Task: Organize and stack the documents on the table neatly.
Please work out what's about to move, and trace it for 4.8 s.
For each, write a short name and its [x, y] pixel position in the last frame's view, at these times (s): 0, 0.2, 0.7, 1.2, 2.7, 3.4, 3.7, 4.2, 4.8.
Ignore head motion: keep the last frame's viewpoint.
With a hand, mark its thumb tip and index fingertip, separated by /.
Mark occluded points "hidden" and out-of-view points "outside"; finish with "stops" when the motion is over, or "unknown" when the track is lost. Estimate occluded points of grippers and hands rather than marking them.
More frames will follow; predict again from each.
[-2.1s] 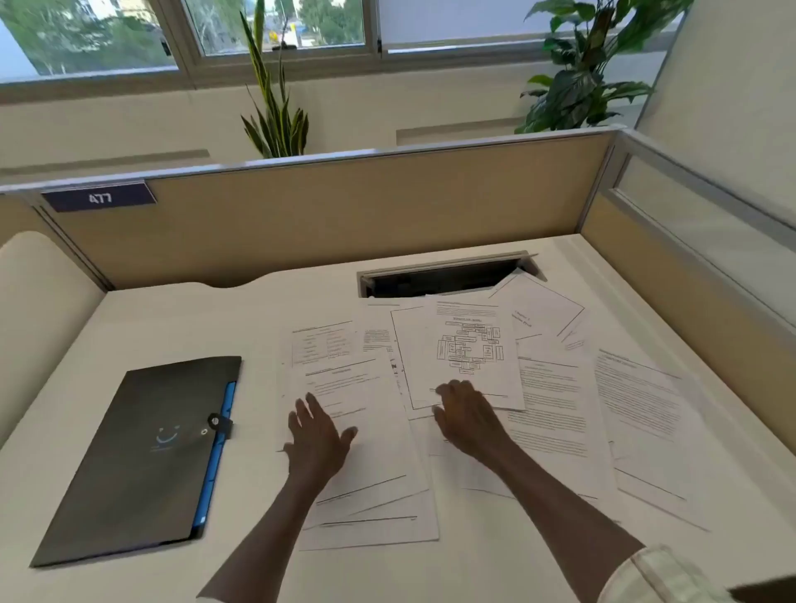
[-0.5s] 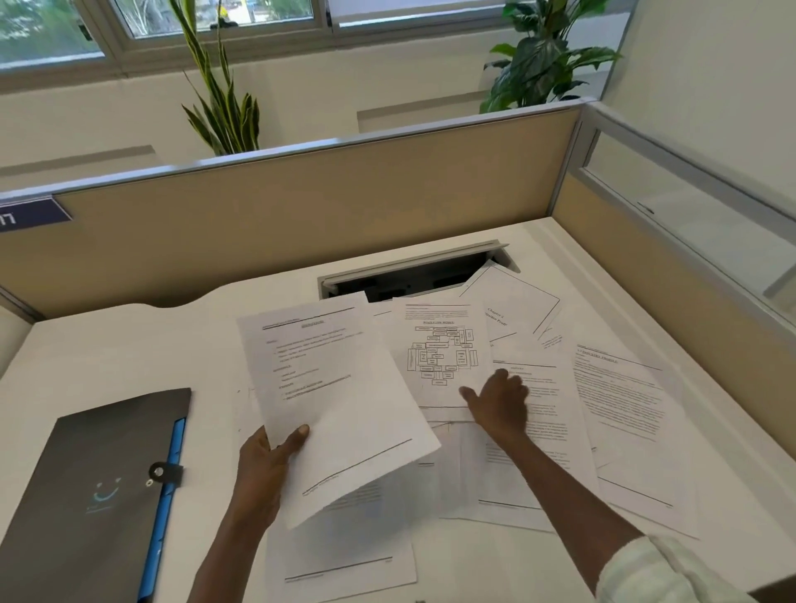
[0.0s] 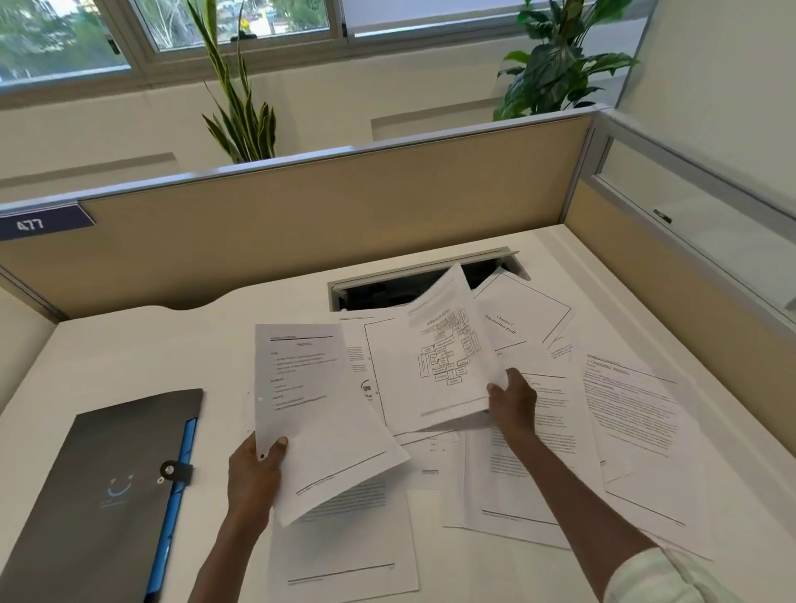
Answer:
sheet with short text lines: [318, 413] [322, 413] [306, 376] [311, 377] hidden hidden hidden hidden hidden
flowchart sheet: [445, 348] [431, 338] [386, 374] [388, 381] hidden hidden hidden hidden hidden
sheet with text paragraphs: [535, 441] [535, 441] [535, 441] [535, 441] [479, 324] [427, 333] [414, 400] [427, 385] [412, 402]
sheet with tool illustrations: hidden hidden hidden hidden hidden hidden [548, 422] [548, 422] [529, 414]
left hand: [282, 437]/[273, 425] [282, 436]/[279, 425] [327, 409]/[339, 413] [343, 420]/[345, 406] [355, 411]/[361, 397] [370, 370]/[367, 352] [391, 416]/[377, 388] [390, 407]/[390, 398] [381, 428]/[380, 420]
right hand: [496, 389]/[499, 381] [483, 381]/[485, 374] [429, 427]/[438, 402] [463, 418]/[483, 408] [521, 339]/[526, 339] [465, 355]/[480, 337] [451, 399]/[467, 372] [464, 392]/[472, 369] [555, 435]/[595, 403]

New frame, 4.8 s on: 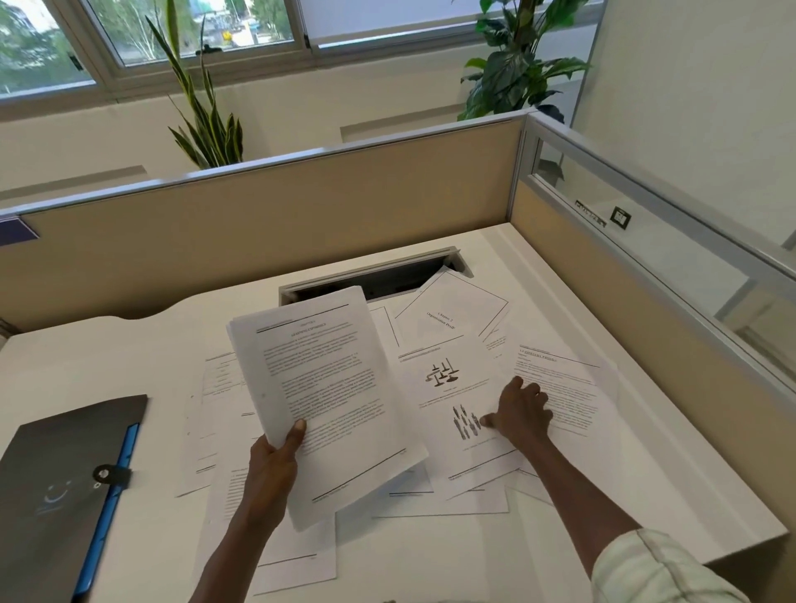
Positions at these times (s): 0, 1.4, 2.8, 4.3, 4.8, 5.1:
sheet with tool illustrations: [458, 404] [390, 376] [354, 393] hidden hidden hidden
company profile text sheet: [566, 416] [566, 416] [552, 419] [394, 382] [383, 394] [376, 380]
left hand: [301, 421]/[301, 414] [350, 404]/[362, 403] [338, 417]/[332, 407] [331, 371]/[357, 365] [384, 413]/[365, 389] [360, 396]/[349, 380]
right hand: [480, 422]/[519, 391] [432, 388]/[449, 365] [553, 435]/[630, 415] [435, 374]/[445, 365] [419, 401]/[429, 381] [430, 404]/[429, 373]

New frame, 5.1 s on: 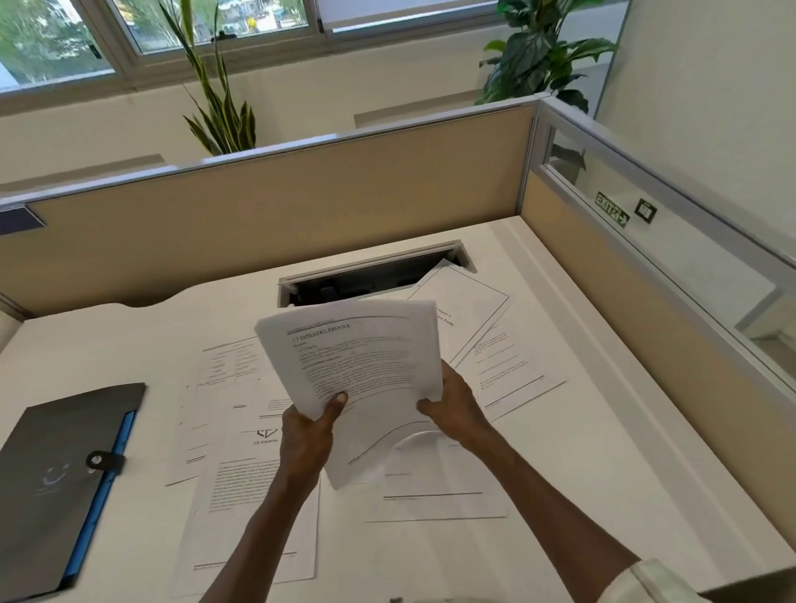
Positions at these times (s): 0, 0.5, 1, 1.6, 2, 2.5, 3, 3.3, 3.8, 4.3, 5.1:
company profile text sheet: [363, 379] [332, 353] [335, 354] [347, 405] [305, 349] hidden hidden hidden hidden hidden hidden
hole-punched text sheet: [512, 370] [504, 363] [481, 338] [420, 305] [398, 357] [382, 362] [352, 344] [332, 320] [352, 366] [290, 327] [279, 333]
papers with chapter title page: [463, 308] [463, 308] [463, 308] [463, 308] [463, 308] [463, 308] [463, 308] [463, 308] [463, 308] [429, 303] [440, 323]
left hand: [343, 396]/[334, 378] [315, 381]/[306, 367] [320, 379]/[311, 363] [344, 384]/[335, 369] [348, 387]/[347, 375] [317, 345]/[351, 347] [301, 371]/[330, 360] [313, 365]/[319, 342] [334, 388]/[326, 370] [271, 370]/[265, 355] [268, 369]/[262, 352]
right hand: [417, 406]/[419, 374] [489, 374]/[539, 354] [496, 352]/[505, 344] [461, 329]/[473, 308] [427, 392]/[471, 367] [421, 370]/[435, 359] [406, 365]/[418, 364] [396, 344]/[409, 344] [396, 394]/[404, 376] [436, 343]/[483, 358] [475, 372]/[482, 365]

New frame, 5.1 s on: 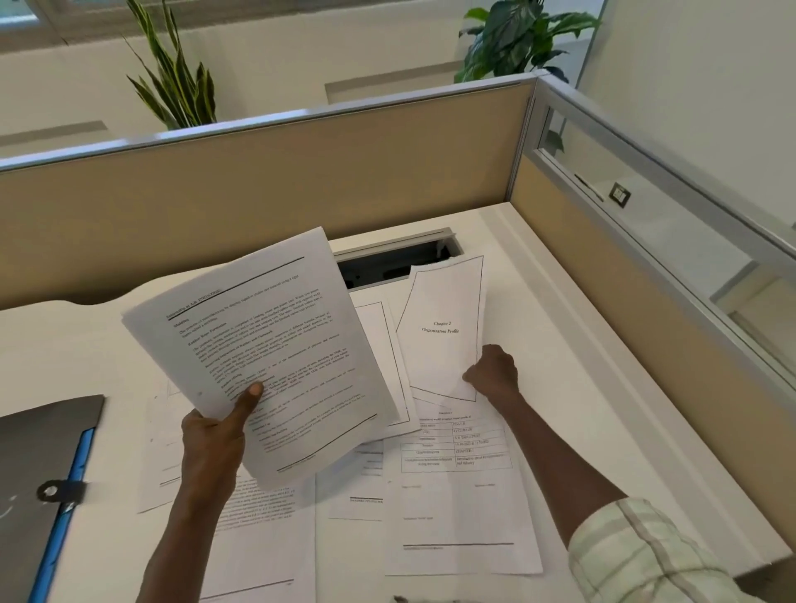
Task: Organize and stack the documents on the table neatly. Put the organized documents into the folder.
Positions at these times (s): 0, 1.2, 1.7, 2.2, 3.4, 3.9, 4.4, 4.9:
papers with chapter title page: [444, 327] [312, 152] [353, 263] [356, 326] [356, 363] [519, 328] [531, 344] [531, 343]
form sheet with table: [458, 479] [335, 435] [361, 441] [374, 464] hidden hidden hidden hidden
right hand: [475, 373]/[481, 365] [406, 235]/[404, 223] [430, 264]/[432, 282] [424, 364]/[447, 320] [420, 379]/[431, 384] [567, 358]/[574, 356] [536, 363]/[549, 357] [400, 414]/[448, 406]

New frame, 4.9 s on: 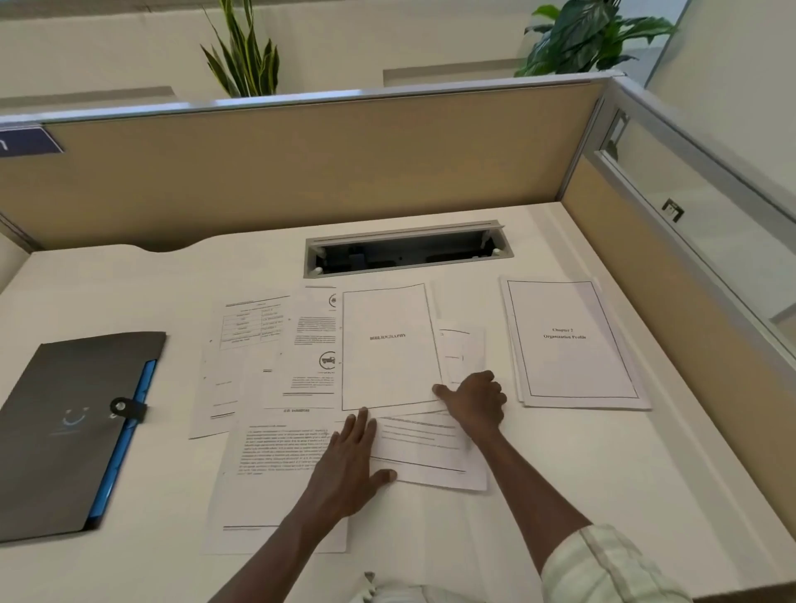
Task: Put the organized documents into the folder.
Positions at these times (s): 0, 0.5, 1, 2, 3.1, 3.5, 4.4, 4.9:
papers with bibliography title page: [389, 346] [398, 353] [401, 348] [324, 297] [202, 345] [205, 344] [251, 319] [239, 325]
sheet with AB logo: [280, 470] [280, 470] [280, 470] [280, 470] [280, 470] [367, 477] [472, 447] [410, 324]
left hand: [394, 467]/[369, 411] [381, 480]/[370, 420] [375, 482]/[362, 419] [296, 362]/[288, 336] [152, 362]/[141, 355] [161, 357]/[148, 358] [211, 329]/[188, 328] [197, 336]/[182, 327]
right hand: [435, 387]/[481, 387] [431, 393]/[473, 389] [446, 393]/[461, 387] [379, 363]/[400, 338] [320, 467]/[378, 433] [418, 441]/[434, 427] [522, 396]/[526, 392] [452, 314]/[468, 317]

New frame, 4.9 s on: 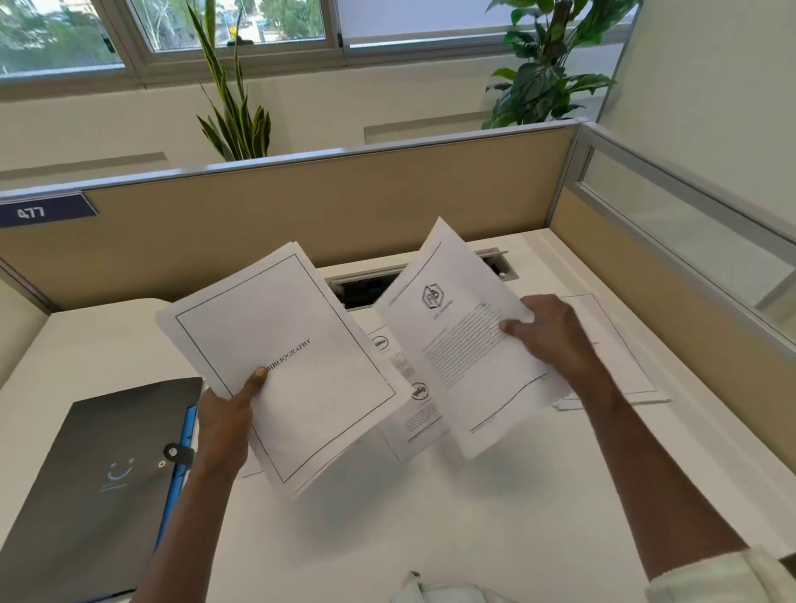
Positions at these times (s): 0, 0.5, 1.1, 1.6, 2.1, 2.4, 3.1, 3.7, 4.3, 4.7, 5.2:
papers with bibliography title page: [286, 361] [274, 394] [279, 398] [283, 401] [300, 386] [294, 391] hidden hidden hidden hidden hidden
sheet with AB logo: [466, 336] [409, 406] [416, 401] [439, 390] [417, 326] [377, 346] [390, 325] [397, 363] [286, 324] [230, 348] [244, 365]
sheet with two round logos: [408, 404] [408, 404] [372, 298] [394, 291] [368, 203] [341, 219] [365, 196] hidden hidden hidden hidden
form sheet with table and signature lines: [276, 396] [276, 396] [276, 396] [276, 396] [276, 396] [276, 396] [276, 396] [276, 396] [276, 396] [290, 395] [360, 393]
left hand: [263, 369]/[240, 364] [251, 399]/[233, 388] [255, 395]/[241, 391] [259, 397]/[238, 395] [278, 374]/[262, 376] [318, 362]/[318, 364] [362, 337]/[357, 326] [376, 359]/[364, 344] [256, 339]/[255, 338] [204, 368]/[202, 365] [218, 382]/[212, 378]
right hand: [499, 324]/[513, 326] [437, 387]/[456, 376] [442, 393]/[468, 373] [473, 386]/[482, 381] [457, 335]/[460, 332] [422, 350]/[427, 348] [429, 345]/[441, 329] [425, 361]/[438, 342] [378, 418]/[380, 385] [352, 444]/[350, 420] [433, 418]/[435, 409]

